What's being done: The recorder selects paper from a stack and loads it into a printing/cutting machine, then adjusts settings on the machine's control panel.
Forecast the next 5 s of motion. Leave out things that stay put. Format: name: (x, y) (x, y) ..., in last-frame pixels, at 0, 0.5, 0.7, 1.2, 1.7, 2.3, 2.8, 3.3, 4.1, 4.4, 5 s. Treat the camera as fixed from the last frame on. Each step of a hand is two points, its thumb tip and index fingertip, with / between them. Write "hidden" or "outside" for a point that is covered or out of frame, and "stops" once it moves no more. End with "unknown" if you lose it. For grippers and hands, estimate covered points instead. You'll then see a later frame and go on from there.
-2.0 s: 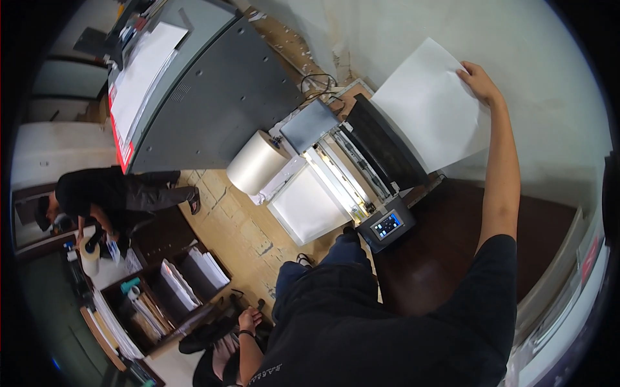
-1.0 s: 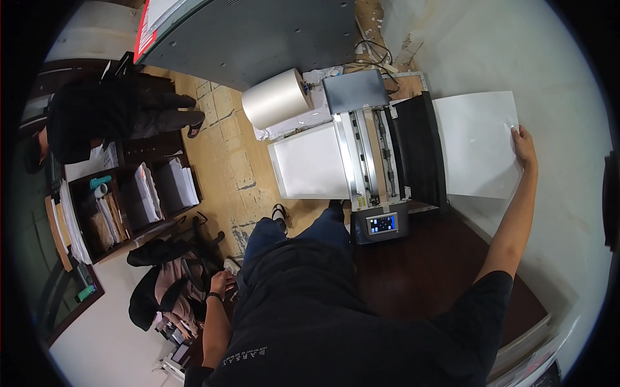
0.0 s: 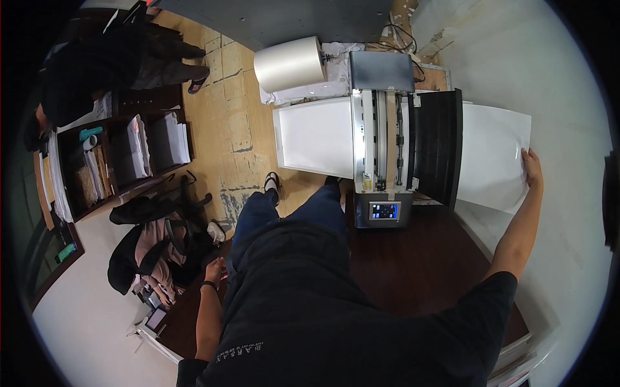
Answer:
glossy white paper sheet: (492, 157) (489, 155) (491, 153) (489, 154) (487, 149) (490, 152) (489, 152) (481, 170) stops
right hand: (522, 149)/(519, 147) (519, 150)/(519, 147) (519, 147)/(523, 146) (517, 147)/(524, 145) (519, 147)/(528, 145) (475, 189)/(476, 191) (474, 188)/(475, 189) (437, 217)/(441, 217) (374, 218)/(390, 218) (371, 218)/(385, 217) (370, 214)/(384, 215)

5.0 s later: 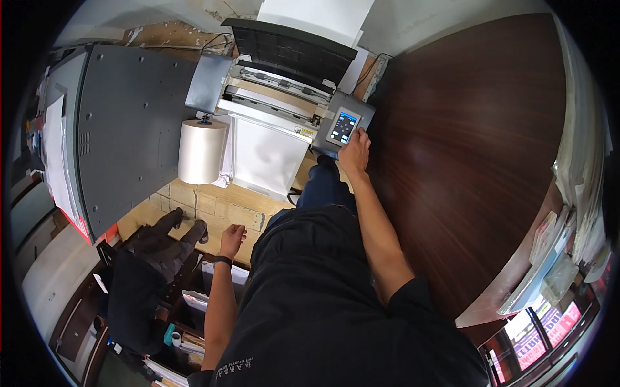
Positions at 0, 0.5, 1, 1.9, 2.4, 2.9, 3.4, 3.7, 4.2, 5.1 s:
right hand: (347, 145)/(355, 130) (347, 143)/(354, 131) (347, 144)/(355, 130) (351, 145)/(358, 126) (347, 147)/(353, 126) (342, 158)/(346, 136) (341, 156)/(348, 135) (338, 158)/(357, 131) (331, 163)/(344, 132) (328, 163)/(341, 132)

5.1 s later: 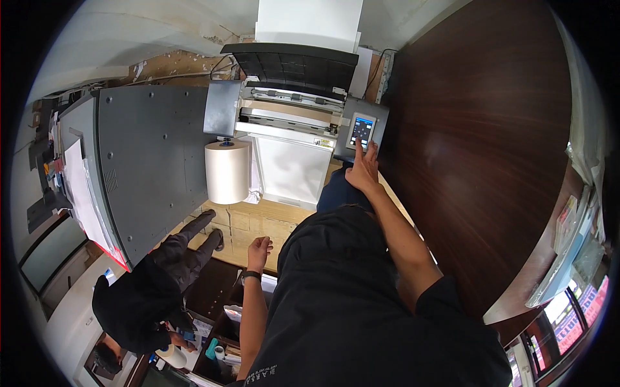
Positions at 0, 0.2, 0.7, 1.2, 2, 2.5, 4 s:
left hand: (267, 237)/(269, 239) (268, 238)/(271, 240) (268, 238)/(270, 240) (270, 241)/(272, 242) (274, 243)/(276, 244) (273, 237)/(276, 238) (287, 239)/(290, 241)
right hand: (351, 169)/(360, 136) (351, 169)/(359, 137) (348, 169)/(357, 138) (351, 169)/(357, 138) (361, 159)/(374, 134) (363, 160)/(375, 135) (371, 189)/(383, 188)

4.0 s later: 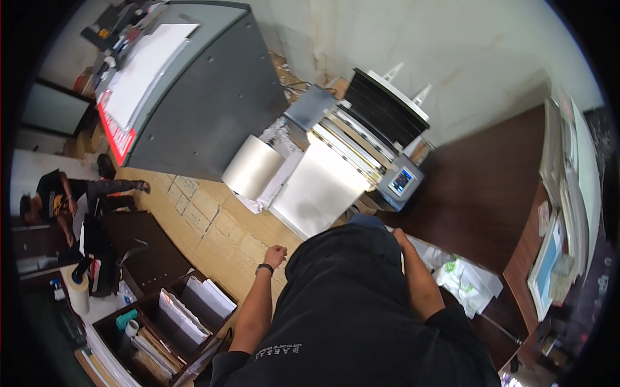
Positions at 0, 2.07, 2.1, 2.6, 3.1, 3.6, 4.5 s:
left hand: (286, 247)/(285, 252) (330, 303)/(336, 303) (328, 303)/(333, 302) (312, 307)/(321, 306) (317, 306)/(323, 305) stops
right hand: (381, 236)/(388, 240) outside outside outside unknown

